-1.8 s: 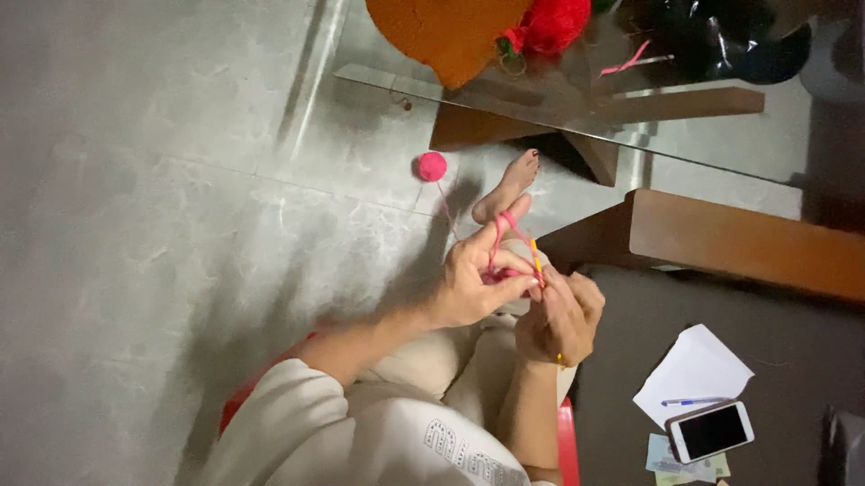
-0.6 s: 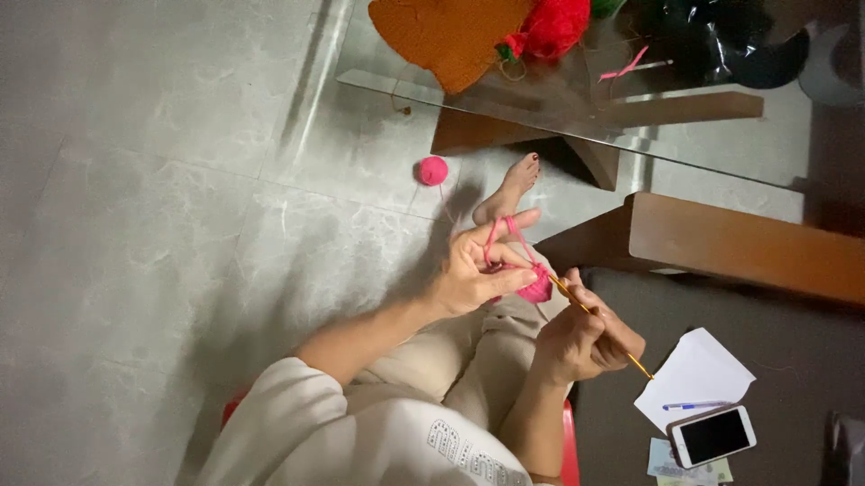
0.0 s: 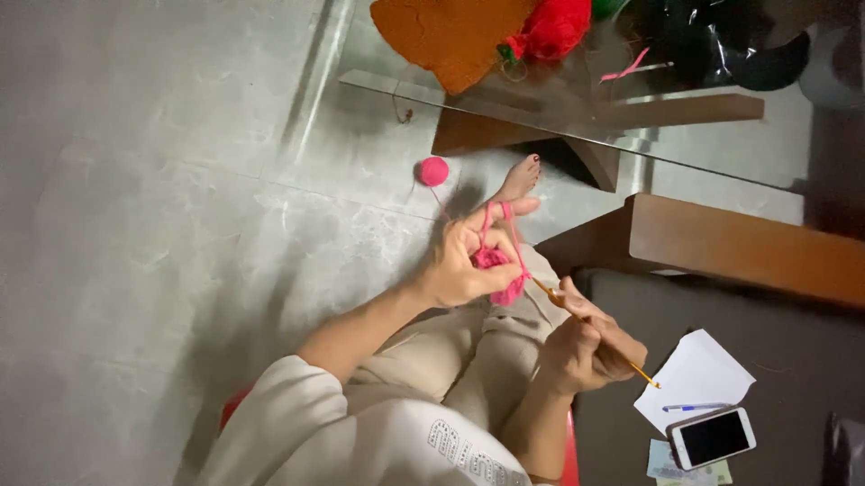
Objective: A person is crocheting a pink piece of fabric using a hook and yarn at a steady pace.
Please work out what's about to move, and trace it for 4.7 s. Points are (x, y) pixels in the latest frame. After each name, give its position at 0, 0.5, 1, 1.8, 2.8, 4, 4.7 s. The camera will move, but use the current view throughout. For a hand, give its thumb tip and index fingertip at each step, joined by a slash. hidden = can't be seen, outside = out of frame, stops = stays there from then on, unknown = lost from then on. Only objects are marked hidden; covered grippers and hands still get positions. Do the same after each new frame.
gold crochet hook: (595, 332) (604, 320) (573, 292) (582, 286) (568, 306) (593, 366) (568, 404)
pink crocheted piece: (503, 279) (509, 291) (536, 295) (547, 299) (546, 303) (546, 375) (539, 398)
left hand: (525, 276)/(530, 206) (521, 284)/(539, 234) (543, 307)/(540, 226) (535, 288)/(541, 238) (530, 279)/(538, 241) (562, 369)/(572, 310) (553, 390)/(558, 313)
right hand: (590, 334)/(587, 327) (609, 322)/(607, 321) (579, 291)/(571, 294) (610, 290)/(600, 285) (581, 315)/(581, 313) (595, 363)/(585, 355) (566, 386)/(572, 400)

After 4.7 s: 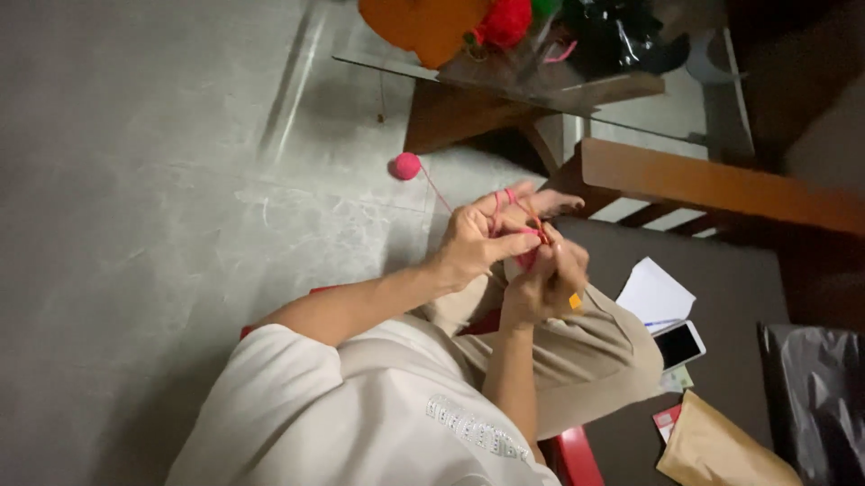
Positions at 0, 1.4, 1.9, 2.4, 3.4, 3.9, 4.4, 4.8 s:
gold crochet hook: (551, 252) (565, 257) (601, 263) (588, 262) (577, 264) (571, 256) (601, 282) (605, 288)
pink crocheted piece: (528, 251) (533, 266) (552, 281) (547, 263) (533, 267) (545, 266) (533, 267) (529, 268)
left hand: (538, 232)/(535, 183) (540, 265)/(555, 230) (499, 254)/(478, 247) (559, 275)/(529, 140) (552, 268)/(535, 149) (551, 267)/(540, 166) (544, 273)/(531, 151) (542, 274)/(536, 150)
right hand: (548, 240)/(554, 245) (570, 250)/(568, 255) (621, 261)/(610, 259) (596, 255)/(593, 264) (590, 266)/(582, 262) (598, 267)/(586, 259) (613, 286)/(604, 280) (616, 291)/(610, 281)

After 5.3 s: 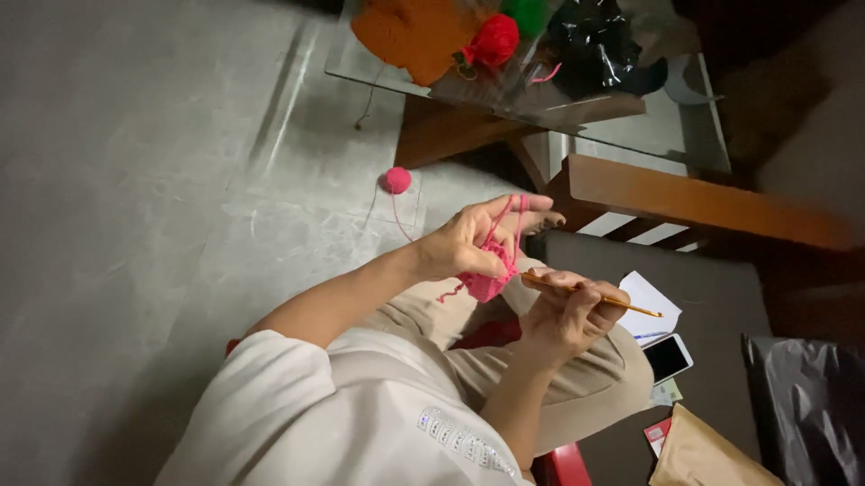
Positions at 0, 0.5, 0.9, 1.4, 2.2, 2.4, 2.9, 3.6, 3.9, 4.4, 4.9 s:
gold crochet hook: (591, 296) (569, 271) (572, 276) (565, 261) (580, 293) (558, 306) (582, 301) (583, 282) (568, 280) (556, 280) (597, 298)
pink crocheted piece: (488, 275) (515, 269) (528, 275) (533, 277) (524, 279) (522, 275) (537, 284) (535, 288) (531, 287) (536, 279) (534, 277)
left hand: (508, 270)/(553, 200) (531, 274)/(544, 191) (528, 264)/(533, 176) (537, 268)/(543, 192) (514, 252)/(536, 210) (514, 251)/(526, 232) (543, 266)/(550, 196) (533, 258)/(561, 211) (548, 277)/(557, 220) (550, 266)/(546, 204) (548, 262)/(552, 196)
right hand: (599, 294)/(592, 289) (584, 272)/(575, 269) (582, 271)/(576, 276) (593, 270)/(584, 264) (588, 290)/(583, 289) (566, 293)/(532, 272) (588, 293)/(577, 300) (593, 283)/(590, 281) (576, 281)/(576, 281) (548, 283)/(555, 289) (606, 301)/(601, 299)

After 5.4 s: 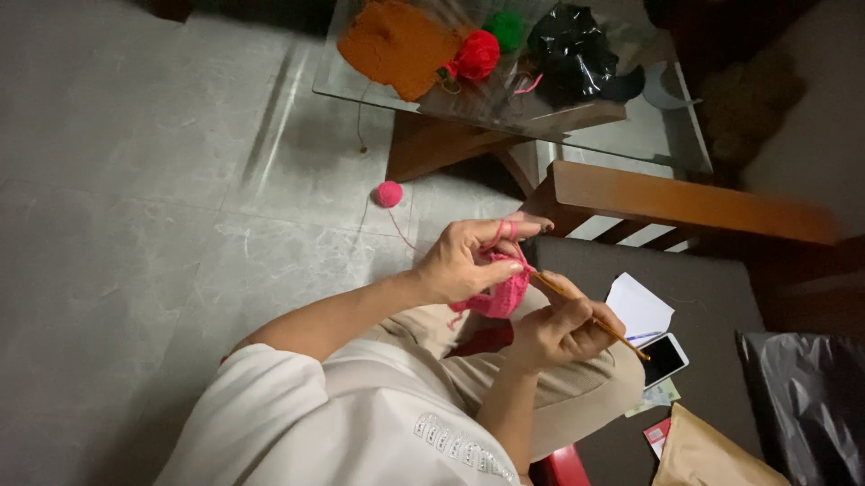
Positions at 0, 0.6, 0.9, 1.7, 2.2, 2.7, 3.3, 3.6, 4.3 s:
gold crochet hook: (589, 315) (576, 285) (559, 280) (547, 272) (565, 282) (584, 303) (568, 283) (564, 283) (557, 280)
pink crocheted piece: (503, 293) (504, 313) (529, 302) (519, 287) (516, 282) (499, 284) (508, 298) (523, 297) (517, 296)
left hand: (521, 267)/(541, 225) (521, 289)/(549, 257) (541, 283)/(551, 221) (532, 276)/(529, 197) (530, 273)/(516, 178) (522, 268)/(533, 203) (524, 271)/(540, 212) (539, 286)/(534, 202) (530, 273)/(522, 199)
right hand: (590, 309)/(588, 307) (588, 280)/(584, 279) (569, 278)/(567, 281) (566, 275)/(560, 278) (581, 284)/(572, 287) (591, 303)/(589, 301) (585, 286)/(579, 283) (577, 287)/(570, 287) (567, 287)/(563, 288)

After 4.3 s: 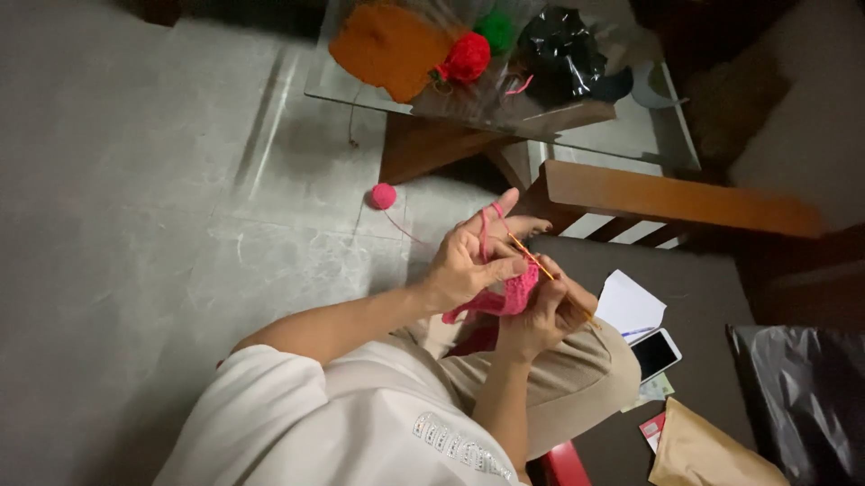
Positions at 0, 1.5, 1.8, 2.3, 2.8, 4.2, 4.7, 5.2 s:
gold crochet hook: (551, 277) (561, 280) (570, 281) (572, 282) (568, 299) (578, 323) (547, 298) (546, 290)
pink crocheted piece: (512, 293) (518, 282) (525, 295) (526, 298) (535, 292) (511, 293) (522, 286) (522, 290)
left hand: (525, 269)/(516, 197) (537, 282)/(544, 234) (490, 274)/(490, 271) (500, 233)/(502, 215) (532, 274)/(544, 223) (512, 269)/(525, 240) (533, 273)/(529, 232) (537, 264)/(533, 227)
right hand: (562, 283)/(557, 284) (569, 276)/(561, 279) (589, 281)/(577, 282) (589, 281)/(578, 286) (583, 295)/(566, 305) (584, 323)/(580, 317) (548, 297)/(548, 297) (566, 300)/(558, 300)

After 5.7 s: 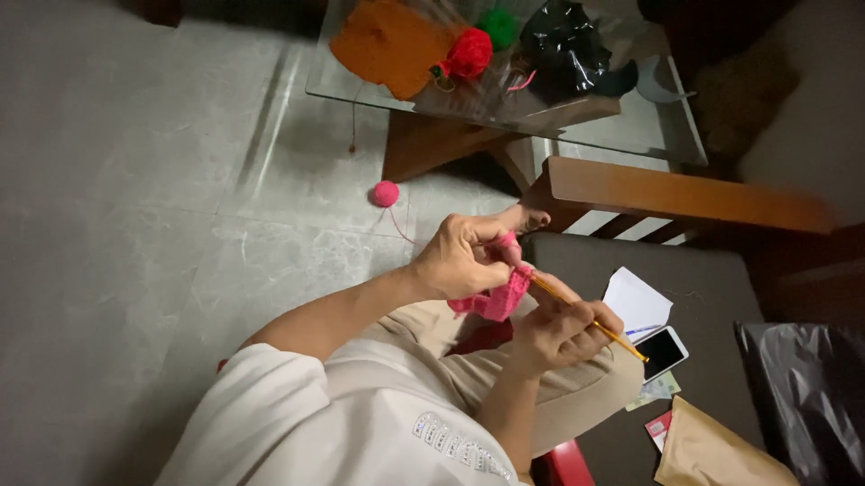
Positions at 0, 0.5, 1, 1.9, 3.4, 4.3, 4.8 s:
gold crochet hook: (587, 316) (563, 283) (559, 288) (590, 312) (579, 287) (577, 285) (601, 299)
pink crocheted piece: (501, 297) (521, 304) (518, 296) (514, 288) (531, 304) (534, 307) (554, 317)
left hand: (510, 273)/(525, 268) (536, 276)/(554, 210) (545, 273)/(551, 218) (534, 269)/(539, 223) (513, 264)/(517, 239) (530, 269)/(516, 260) (520, 231)/(510, 255)
right hand: (593, 317)/(581, 318) (580, 281)/(571, 281) (551, 281)/(559, 287) (597, 311)/(594, 307) (597, 293)/(589, 286) (598, 288)/(587, 284) (622, 304)/(610, 294)

